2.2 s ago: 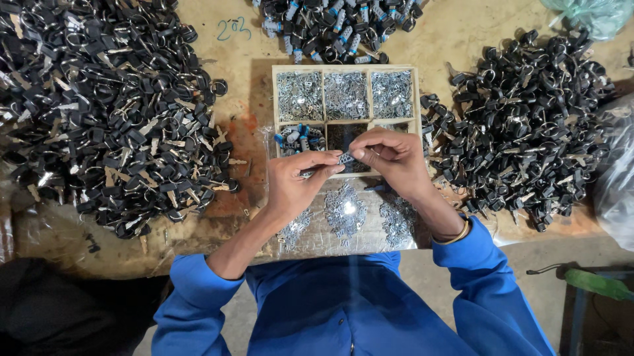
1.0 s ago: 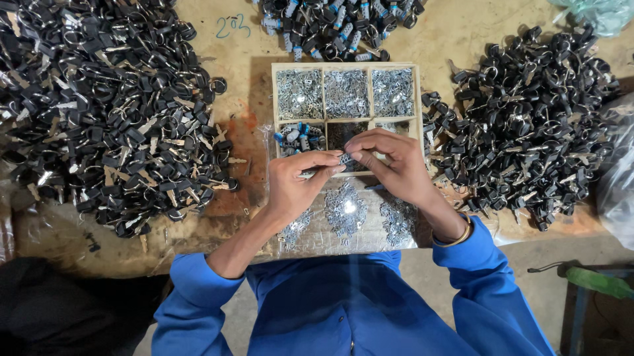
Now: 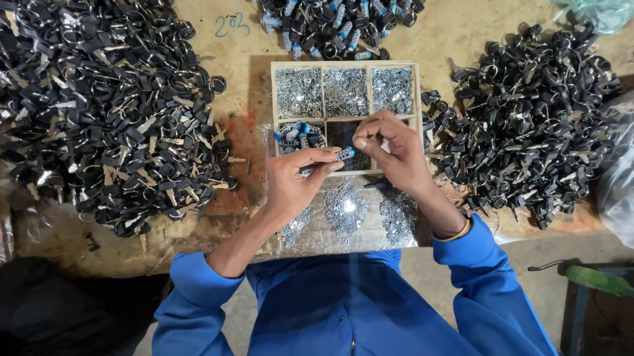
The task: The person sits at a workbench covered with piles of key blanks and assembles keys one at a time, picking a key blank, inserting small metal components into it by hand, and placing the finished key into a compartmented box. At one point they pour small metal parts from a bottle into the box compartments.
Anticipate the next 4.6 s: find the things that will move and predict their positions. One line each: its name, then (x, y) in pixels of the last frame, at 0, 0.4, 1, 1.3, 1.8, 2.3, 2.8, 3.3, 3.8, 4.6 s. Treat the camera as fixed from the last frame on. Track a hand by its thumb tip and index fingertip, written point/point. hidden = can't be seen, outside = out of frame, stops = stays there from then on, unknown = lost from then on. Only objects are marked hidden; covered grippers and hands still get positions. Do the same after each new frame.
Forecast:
small lock cylinder with blue cap: (344, 154) (343, 155) (342, 150) (340, 146) (323, 174) (327, 252) (340, 250) (341, 247) (340, 249) (328, 244)
left hand: (335, 162)/(335, 153) (335, 162)/(334, 152) (335, 156)/(333, 148) (334, 155)/(332, 145) (316, 186)/(310, 174) (320, 261)/(316, 247) (335, 260)/(330, 248) (334, 261)/(332, 249) (334, 261)/(329, 251) (327, 254)/(321, 244)
right hand: (357, 144)/(357, 140) (352, 149)/(346, 147) (363, 144)/(351, 126) (391, 180)/(390, 171) (374, 240)/(378, 227) (372, 254)/(381, 234) (364, 256)/(360, 246) (350, 256)/(354, 235) (362, 252)/(366, 237) (347, 249)/(346, 245)

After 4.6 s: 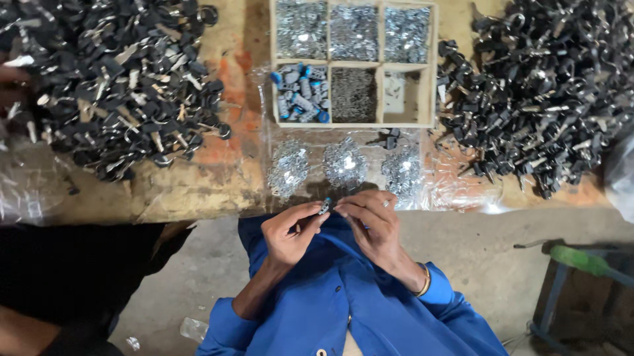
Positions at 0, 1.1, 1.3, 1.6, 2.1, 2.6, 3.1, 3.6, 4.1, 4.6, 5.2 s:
small lock cylinder with blue cap: (324, 207) (277, 214) (289, 214) (301, 213) (313, 209) (315, 209) (309, 209) (328, 208) (325, 209) (326, 207) (331, 207)
left hand: (322, 217)/(317, 207) (277, 222)/(268, 217) (290, 224)/(281, 217) (301, 223)/(294, 216) (313, 219)/(305, 211) (309, 220)/(306, 216) (308, 220)/(302, 211) (325, 219)/(319, 210) (322, 219)/(316, 210) (323, 218)/(317, 208) (327, 217)/(321, 208)
right hand: (343, 212)/(343, 207) (316, 217)/(304, 205) (322, 217)/(320, 195) (332, 219)/(325, 211) (326, 218)/(321, 210) (319, 222)/(327, 211) (332, 220)/(329, 214) (337, 214)/(344, 205) (341, 219)/(346, 199) (347, 216)/(347, 195) (343, 214)/(342, 209)

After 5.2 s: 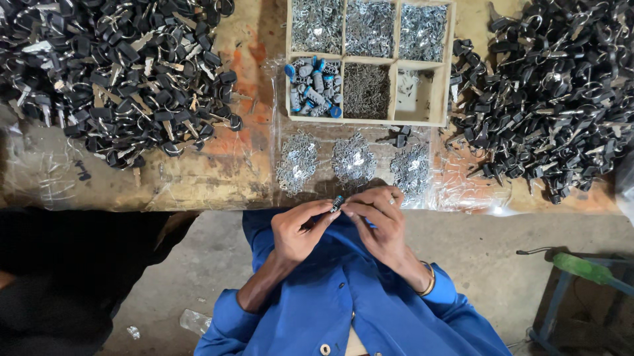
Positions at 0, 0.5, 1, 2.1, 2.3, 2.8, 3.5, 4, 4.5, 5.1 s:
small lock cylinder with blue cap: (337, 204) (348, 207) (348, 209) (345, 198) (345, 199) (348, 213) (336, 207) (336, 205) hidden hidden
black-headed keys on a ring: (399, 135) (399, 135) (399, 135) (399, 135) (399, 135) (399, 135) (419, 165) (367, 205) hidden hidden
left hand: (333, 214)/(327, 205) (336, 220)/(339, 212) (343, 219)/(339, 209) (337, 210)/(337, 198) (335, 212)/(338, 199) (338, 219)/(343, 210) (336, 210)/(329, 201) (335, 208)/(331, 199) (345, 197)/(337, 193) (344, 202)/(339, 193)
right hand: (349, 211)/(348, 206) (350, 222)/(362, 210) (378, 208)/(389, 194) (351, 211)/(358, 205) (348, 211)/(359, 201) (339, 225)/(351, 209) (403, 174)/(419, 163) (347, 211)/(347, 200) outside (456, 121)/(457, 108)

